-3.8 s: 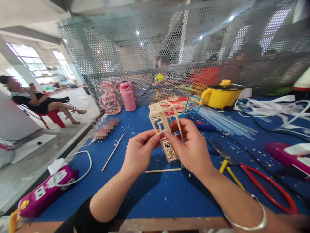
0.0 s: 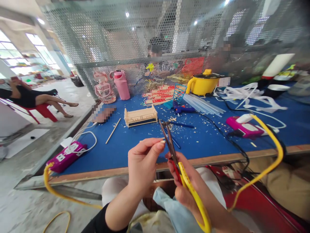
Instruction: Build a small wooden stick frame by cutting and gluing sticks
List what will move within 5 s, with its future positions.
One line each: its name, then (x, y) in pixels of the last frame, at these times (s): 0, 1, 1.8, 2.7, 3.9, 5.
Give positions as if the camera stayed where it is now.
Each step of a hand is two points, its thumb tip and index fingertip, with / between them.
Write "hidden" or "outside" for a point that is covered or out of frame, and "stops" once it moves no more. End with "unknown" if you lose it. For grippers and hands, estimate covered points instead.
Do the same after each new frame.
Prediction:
scissors with red and yellow handles: (180, 170) (173, 165) (188, 147) (182, 145) (164, 154) (171, 160)
tiny wooden stick piece: (163, 142) (158, 151) (161, 148) hidden hidden (159, 146)
left hand: (162, 142)/(162, 141) (162, 150)/(162, 155) (163, 150)/(162, 148) (165, 153)/(168, 152) (154, 143)/(155, 141) (159, 146)/(161, 147)
right hand: (170, 186)/(167, 155) (158, 199)/(166, 151) (170, 147)/(171, 139) (166, 146)/(170, 134) (147, 177)/(159, 142) (154, 187)/(161, 148)

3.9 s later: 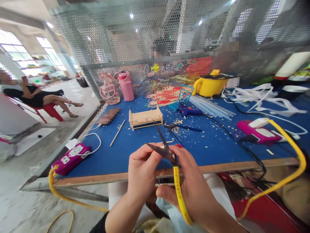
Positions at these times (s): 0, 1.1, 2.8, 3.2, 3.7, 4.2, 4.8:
wooden stick frame: (146, 118) (146, 118) (146, 118) (146, 118) (146, 118) (149, 115) (159, 114)
scissors with red and yellow handles: (175, 165) (182, 171) (233, 156) (209, 131) stops
tiny wooden stick piece: hidden (167, 153) (160, 149) (165, 136) (168, 129) (177, 92) (168, 101)
left hand: (162, 149)/(163, 147) (167, 154)/(169, 154) (161, 148)/(162, 152) (167, 136)/(166, 139) (171, 127)/(172, 133) (149, 118)/(148, 117) (150, 113)/(153, 108)
right hand: (155, 188)/(167, 148) (163, 200)/(169, 154) (230, 158)/(236, 149) (185, 128)/(182, 122) (169, 130)/(168, 131) (183, 86)/(184, 85) (170, 100)/(170, 100)

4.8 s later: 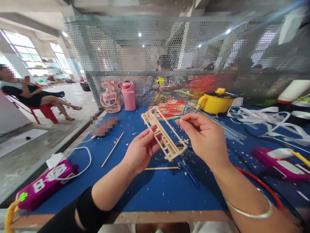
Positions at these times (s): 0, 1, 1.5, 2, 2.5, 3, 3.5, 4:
wooden stick frame: (164, 133) (164, 136) (163, 139) (162, 141) (167, 143) stops
tiny wooden stick piece: (178, 121) (167, 126) (159, 133) hidden hidden hidden (161, 137) hidden
left hand: (154, 131)/(158, 125) (162, 134)/(166, 126) (165, 139)/(169, 130) (163, 135)/(167, 132) (164, 135)/(163, 136) (164, 134)/(163, 136) (164, 138)/(167, 137) (165, 138)/(167, 136)
right hand: (181, 121)/(180, 121) (171, 127)/(167, 127) (166, 135)/(160, 134) (170, 138)/(161, 130) (168, 136)/(177, 118) (171, 137)/(179, 120) (167, 137)/(165, 136) (167, 135)/(166, 136)

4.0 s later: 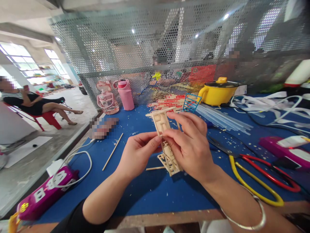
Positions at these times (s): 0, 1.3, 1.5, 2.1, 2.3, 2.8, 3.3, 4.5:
right hand: (166, 133)/(165, 134) (166, 135)/(170, 139) (166, 136)/(171, 143) (165, 136)/(168, 139) (165, 136)/(167, 139) (178, 131)/(177, 128) (167, 137)/(166, 135) (173, 135)/(171, 132)

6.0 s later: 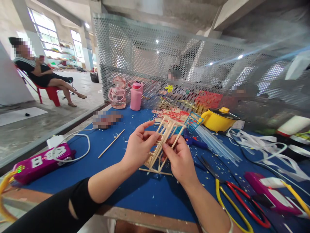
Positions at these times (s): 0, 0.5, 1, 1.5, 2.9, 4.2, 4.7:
wooden stick frame: (162, 145) (163, 145) (166, 146) (167, 149) (165, 150) (168, 150) (169, 150)
left hand: (161, 133)/(154, 123) (160, 133)/(151, 120) (162, 134)/(153, 122) (164, 139)/(158, 127) (165, 141)/(154, 123) (166, 143)/(159, 127) (167, 143)/(159, 127)
right hand: (162, 142)/(171, 144) (163, 142)/(169, 145) (164, 145)/(186, 132) (169, 143)/(167, 139) (168, 143)/(170, 137) (169, 144)/(167, 141) (170, 143)/(167, 142)

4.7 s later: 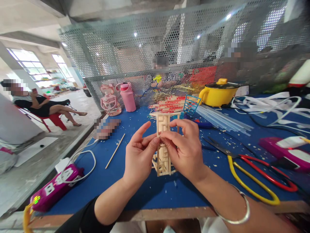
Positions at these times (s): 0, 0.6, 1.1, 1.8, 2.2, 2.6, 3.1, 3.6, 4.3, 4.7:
wooden stick frame: (164, 144) (163, 143) (164, 144) (164, 145) (157, 127) (148, 140) stops
scissors with red and yellow handles: (240, 162) (240, 162) (240, 162) (240, 162) (240, 162) (240, 162) (240, 162) (239, 175) (237, 215) (231, 209)
tiny wooden stick piece: (159, 135) hidden hidden hidden (182, 135) (223, 198) (195, 223) hidden hidden (201, 226)
left hand: (161, 137)/(150, 123) (159, 138)/(150, 122) (161, 137)/(148, 121) (158, 135)/(150, 120) (151, 133)/(151, 113) (165, 157)/(171, 147) (198, 221)/(199, 218) (185, 207)/(182, 217) outside/(209, 232) (196, 231)/(206, 232)
right hand: (165, 136)/(161, 136) (164, 137)/(159, 135) (164, 137)/(160, 137) (164, 137)/(159, 134) (187, 138)/(185, 140) (224, 203)/(216, 196) (232, 191)/(231, 188) unknown

